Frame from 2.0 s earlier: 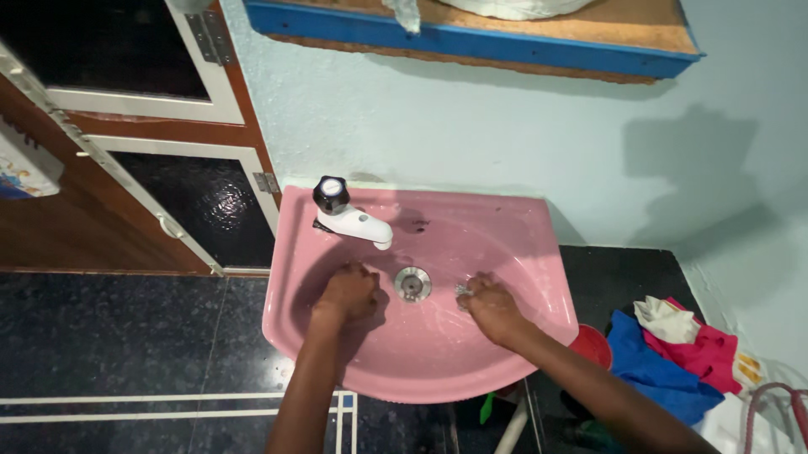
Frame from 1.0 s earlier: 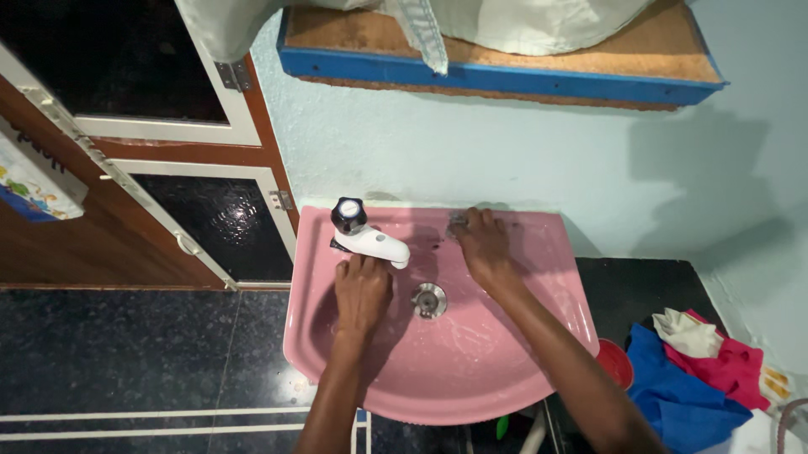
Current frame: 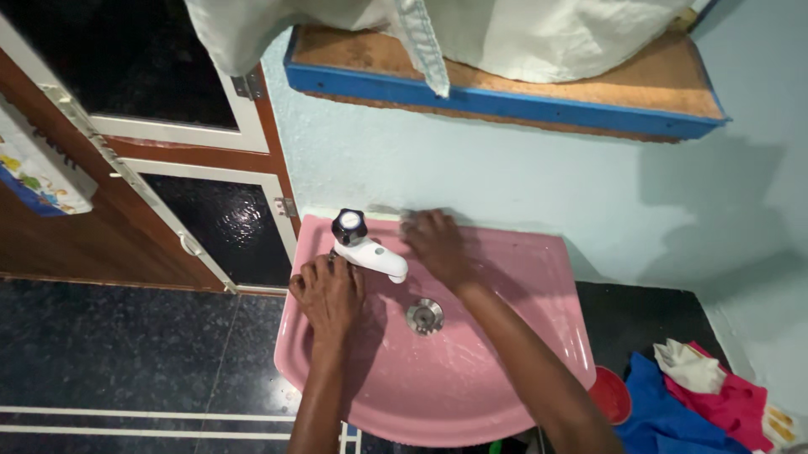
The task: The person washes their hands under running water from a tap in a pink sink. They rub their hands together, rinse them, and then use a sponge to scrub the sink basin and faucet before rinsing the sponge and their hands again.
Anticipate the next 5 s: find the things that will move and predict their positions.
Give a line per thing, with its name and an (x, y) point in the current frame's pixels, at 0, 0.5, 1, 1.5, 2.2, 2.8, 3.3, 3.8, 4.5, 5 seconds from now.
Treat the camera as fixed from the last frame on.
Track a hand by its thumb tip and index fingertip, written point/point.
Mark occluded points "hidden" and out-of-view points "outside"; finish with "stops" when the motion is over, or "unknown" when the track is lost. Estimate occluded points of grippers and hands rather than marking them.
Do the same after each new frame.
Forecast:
small grey scrubber: (409, 222) (435, 226) (452, 224) (512, 229) (539, 229) (544, 228) (556, 272) (548, 266) (524, 252) (521, 273)
left hand: (356, 269)/(342, 264) (365, 274)/(351, 270) (364, 278)/(360, 281) (409, 307)/(426, 275) (455, 293)/(461, 254) (494, 288)/(504, 251) (538, 337)/(545, 302) (532, 344)/(541, 309) (520, 336)/(507, 286) (507, 352)/(495, 313)
right hand: (410, 245)/(404, 232) (435, 245)/(434, 231) (444, 243)/(449, 230) (502, 243)/(507, 236) (528, 236)/(531, 238) (537, 238)/(539, 238) (548, 289)/(553, 280) (543, 280)/(543, 269) (521, 256)/(528, 248) (519, 288)/(519, 271)

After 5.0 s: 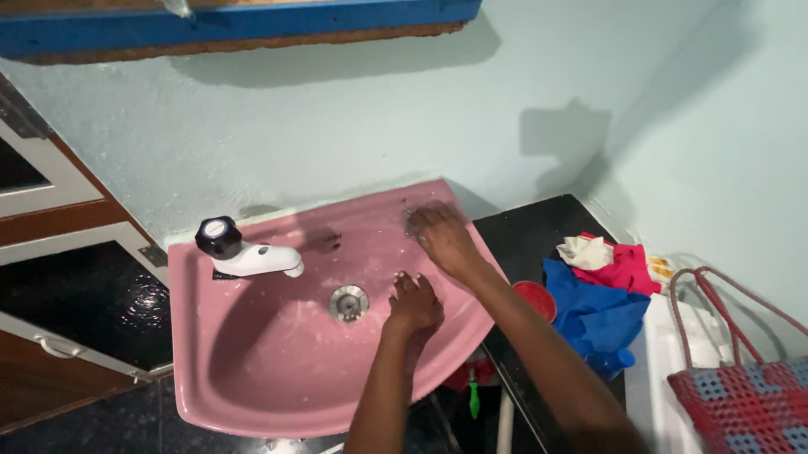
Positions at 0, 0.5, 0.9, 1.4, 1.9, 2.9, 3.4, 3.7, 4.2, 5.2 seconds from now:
small grey scrubber: (415, 223) (414, 245) (395, 252) (410, 278) (392, 271) (332, 334) (313, 316) (303, 306) (336, 303) (328, 293)
left hand: (440, 306)/(417, 276) (434, 312)/(433, 291) (431, 315)/(431, 305) (414, 330)/(410, 297) (399, 337)/(393, 321) (320, 349)/(308, 348) (294, 320)/(297, 326) (302, 328)/(298, 320) (321, 347)/(320, 337) (313, 340)/(308, 326)
right hand: (419, 238)/(413, 222) (408, 276)/(383, 251) (390, 288)/(364, 277) (419, 294)/(415, 289) (395, 289)/(390, 282) (330, 329)/(325, 330) (306, 334)/(291, 316) (315, 319)/(301, 309) (343, 303)/(341, 298) (336, 308)/(328, 300)

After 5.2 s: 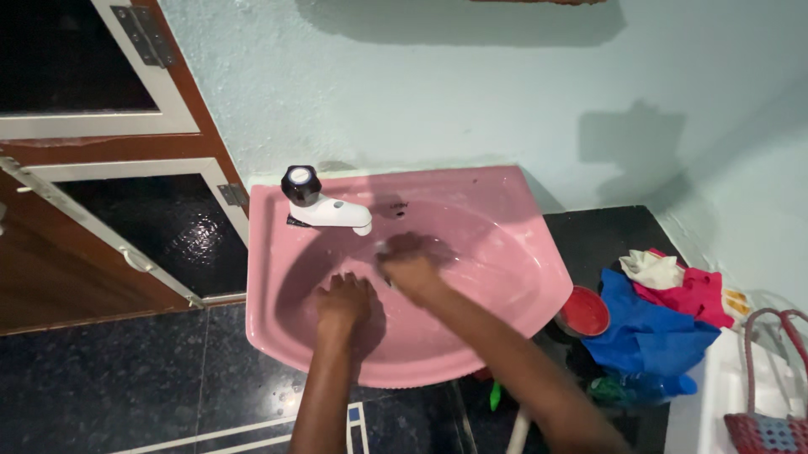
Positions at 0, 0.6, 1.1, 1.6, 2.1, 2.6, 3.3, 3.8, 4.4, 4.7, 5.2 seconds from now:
small grey scrubber: (384, 256) (429, 292) (419, 297) (400, 267) (395, 263) (395, 268) (390, 267) (393, 281) (411, 265) (386, 319) (346, 321)
left hand: (364, 296)/(360, 282) (376, 310)/(374, 292) (372, 315)/(378, 292) (381, 300)/(380, 286) (374, 303)/(376, 287) (371, 308)/(377, 282) (378, 298)/(381, 286) (379, 300)/(379, 282) (366, 306)/(379, 280) (377, 298)/(373, 285) (337, 288)/(329, 270)
right hand: (389, 271)/(382, 262) (439, 294)/(424, 288) (428, 302)/(418, 300) (411, 281)/(407, 274) (402, 276)/(398, 268) (413, 283)/(396, 276) (398, 282)/(405, 275) (394, 290)/(398, 283) (422, 279)/(419, 275) (389, 329)/(394, 322) (349, 284)/(343, 273)

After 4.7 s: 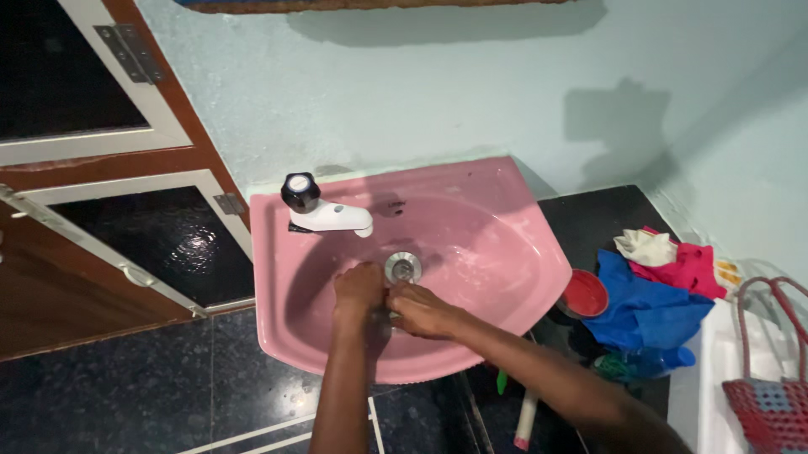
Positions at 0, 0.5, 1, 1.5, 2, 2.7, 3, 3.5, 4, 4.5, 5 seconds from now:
small grey scrubber: (393, 313) (354, 317) (308, 323) (280, 254) (292, 326) (277, 271) (280, 225) (288, 269) (348, 337) (358, 348) (429, 335)
left hand: (382, 292)/(376, 281) (343, 287)/(333, 269) (282, 322)/(263, 292) (276, 332)/(242, 293) (271, 332)/(214, 300) (281, 329)/(239, 293) (281, 326)/(240, 282) (285, 313)/(245, 283) (279, 321)/(255, 277) (288, 321)/(275, 274) (294, 315)/(288, 271)
right hand: (396, 322)/(400, 315) (353, 281)/(346, 270) (310, 330)/(304, 310) (286, 252)/(285, 250) (295, 337)/(295, 325) (286, 265)/(282, 262) (280, 234)/(277, 225) (295, 274)/(284, 262) (350, 343)/(338, 338) (361, 360)/(354, 349) (425, 353)/(431, 348)

